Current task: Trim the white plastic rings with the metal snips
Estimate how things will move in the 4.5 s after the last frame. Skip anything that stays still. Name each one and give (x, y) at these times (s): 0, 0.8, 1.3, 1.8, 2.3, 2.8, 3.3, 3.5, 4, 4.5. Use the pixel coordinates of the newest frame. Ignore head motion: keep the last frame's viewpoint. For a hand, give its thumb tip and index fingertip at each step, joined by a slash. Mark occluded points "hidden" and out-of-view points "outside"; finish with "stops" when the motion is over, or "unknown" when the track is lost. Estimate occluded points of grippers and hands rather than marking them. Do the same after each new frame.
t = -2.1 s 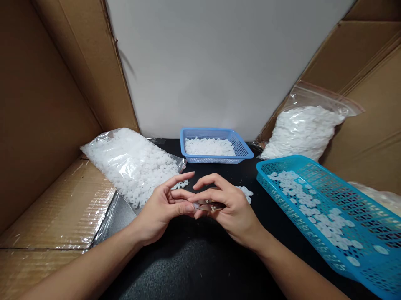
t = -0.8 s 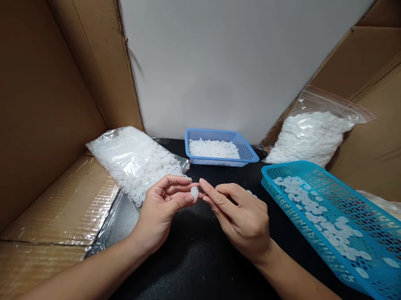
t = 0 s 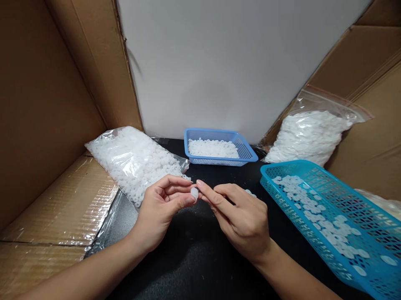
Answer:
metal snips: hidden hidden hidden hidden hidden hidden (209, 181) (212, 189) (211, 200) (214, 199)
stack of white plastic rings: hidden hidden hidden hidden hidden hidden (190, 188) (189, 194) (187, 199) (190, 200)
left hand: (198, 196)/(190, 186) (212, 139)/(209, 139) (177, 184)/(177, 185) (178, 201)/(177, 202) (178, 181)/(176, 178) (179, 181)/(174, 181) (184, 188)/(179, 183) (189, 193)/(185, 187) (187, 193)/(191, 184) (188, 193)/(193, 178)
right hand: (209, 194)/(195, 182) (216, 184)/(217, 196) (197, 185)/(196, 188) (189, 188)/(193, 188) (187, 190)/(188, 190) (194, 181)/(197, 183) (185, 186)/(192, 187) (185, 191)/(191, 191) (183, 205)/(188, 195) (186, 209)/(189, 195)

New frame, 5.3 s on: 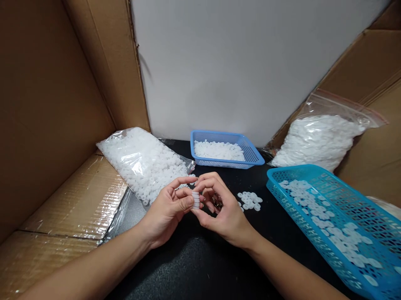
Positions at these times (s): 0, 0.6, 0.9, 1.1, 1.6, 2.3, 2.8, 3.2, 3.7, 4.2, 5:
metal snips: (216, 201) (219, 202) (221, 202) (221, 203) (224, 208) (212, 197) (203, 189) (201, 191) (201, 192) (201, 193) (217, 186)
stack of white plastic rings: (195, 200) (198, 203) (200, 205) (199, 205) (201, 212) (195, 195) (192, 189) (192, 191) (193, 193) (194, 194) (196, 198)
left hand: (199, 195)/(197, 180) (202, 201)/(198, 183) (200, 196)/(198, 194) (201, 198)/(199, 199) (197, 198)/(207, 210) (200, 204)/(194, 185) (199, 194)/(190, 183) (200, 196)/(190, 185) (200, 196)/(192, 187) (201, 197)/(193, 188) (203, 210)/(192, 173)
right hand: (193, 208)/(194, 196) (194, 213)/(196, 196) (197, 215)/(197, 198) (198, 216)/(196, 200) (203, 222)/(196, 204) (222, 184)/(209, 170) (209, 195)/(201, 169) (209, 195)/(197, 173) (209, 195)/(197, 179) (211, 194)/(198, 182) (221, 188)/(215, 168)

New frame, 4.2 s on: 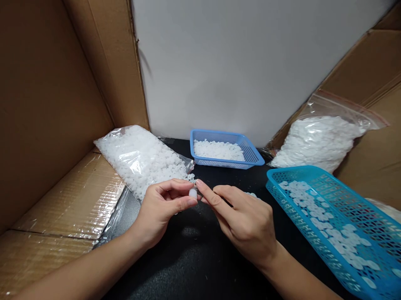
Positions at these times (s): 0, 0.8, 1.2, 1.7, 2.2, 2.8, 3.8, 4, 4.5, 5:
metal snips: (200, 193) (217, 186) (214, 189) (216, 201) (210, 194) (217, 187) (204, 199) (203, 198) hidden hidden
stack of white plastic rings: (193, 194) (196, 199) (196, 199) (197, 200) (198, 203) (197, 200) (192, 194) (193, 195) (194, 197) (195, 199)
left hand: (200, 197)/(193, 188) (202, 211)/(191, 172) (204, 210)/(192, 175) (203, 215)/(193, 173) (201, 210)/(203, 191) (202, 214)/(200, 189) (198, 203)/(190, 194) (199, 203)/(191, 195) (201, 204)/(193, 197) (201, 204)/(195, 199)
right hand: (211, 195)/(197, 182) (221, 189)/(216, 168) (220, 191)/(214, 169) (209, 205)/(203, 182) (198, 201)/(202, 197) (219, 186)/(206, 182) (213, 201)/(199, 190) (213, 202)/(197, 191) (216, 201)/(197, 191) (219, 202)/(199, 193)

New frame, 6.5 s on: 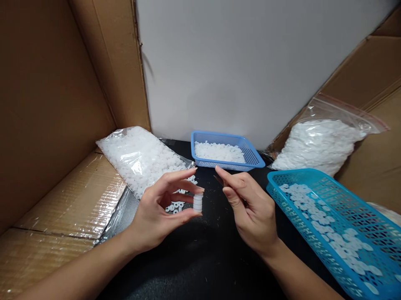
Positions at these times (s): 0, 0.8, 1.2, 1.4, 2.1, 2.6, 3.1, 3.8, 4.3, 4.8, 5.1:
metal snips: (221, 181) (216, 190) (222, 192) (224, 192) (211, 204) (221, 201) (224, 215) (202, 195) (200, 196) (214, 200) (222, 202)
stack of white plastic rings: (198, 203) (199, 206) (200, 207) (200, 208) (197, 202) (202, 201) (203, 214) (190, 190) (192, 194) (193, 196) (201, 204)
left hand: (200, 214)/(196, 171) (201, 217)/(198, 172) (201, 218)/(201, 174) (202, 219)/(200, 174) (199, 210)/(202, 174) (201, 204)/(194, 166) (207, 221)/(203, 175) (195, 195)/(186, 187) (199, 201)/(186, 193) (199, 200)/(189, 194) (208, 215)/(208, 191)
right hand: (224, 187)/(215, 165) (206, 192)/(198, 200) (202, 203)/(204, 199) (202, 203)/(207, 202) (189, 217)/(198, 193) (197, 200)/(197, 202) (200, 216)/(193, 208) (211, 200)/(207, 178) (209, 201)/(202, 181) (210, 201)/(196, 188) (205, 200)/(201, 185)

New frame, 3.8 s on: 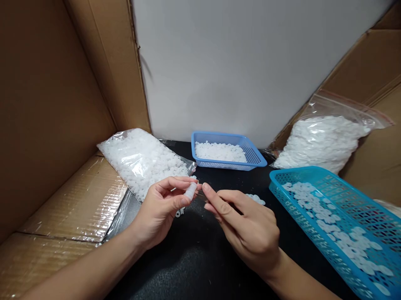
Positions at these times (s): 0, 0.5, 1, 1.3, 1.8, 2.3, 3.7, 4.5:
metal snips: (203, 196) (201, 197) (215, 201) (224, 203) (238, 186) (238, 196) (208, 206) (217, 210)
stack of white plastic rings: (191, 191) (193, 196) (194, 197) (202, 205) (203, 211) (202, 209) (198, 203) (199, 206)
left hand: (196, 197)/(187, 188) (200, 202)/(187, 195) (200, 201)/(190, 195) (210, 216)/(209, 192) (206, 227)/(205, 185) (207, 222)/(202, 184) (207, 217)/(199, 189) (208, 218)/(199, 190)
right hand: (213, 201)/(207, 179) (210, 202)/(202, 182) (212, 202)/(197, 189) (207, 201)/(202, 186) (225, 178)/(220, 180) (222, 185)/(215, 187) (220, 208)/(201, 192) (223, 210)/(203, 199)

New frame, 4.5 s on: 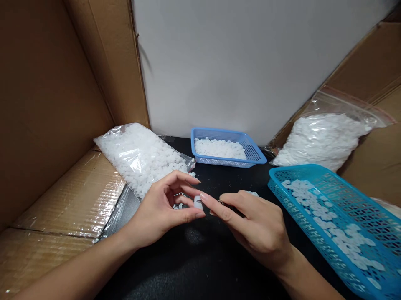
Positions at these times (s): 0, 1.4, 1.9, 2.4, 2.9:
metal snips: (216, 207) (217, 195) (219, 195) (218, 191) (212, 195)
stack of white plastic rings: (198, 203) (206, 209) (207, 211) (200, 199) (198, 196)
left hand: (207, 215)/(198, 186) (206, 220)/(203, 173) (205, 220)/(205, 173) (206, 211)/(197, 175) (204, 206)/(192, 195)
right hand: (222, 207)/(203, 196) (209, 204)/(202, 210) (208, 205)/(201, 214) (224, 196)/(216, 172) (220, 200)/(206, 179)

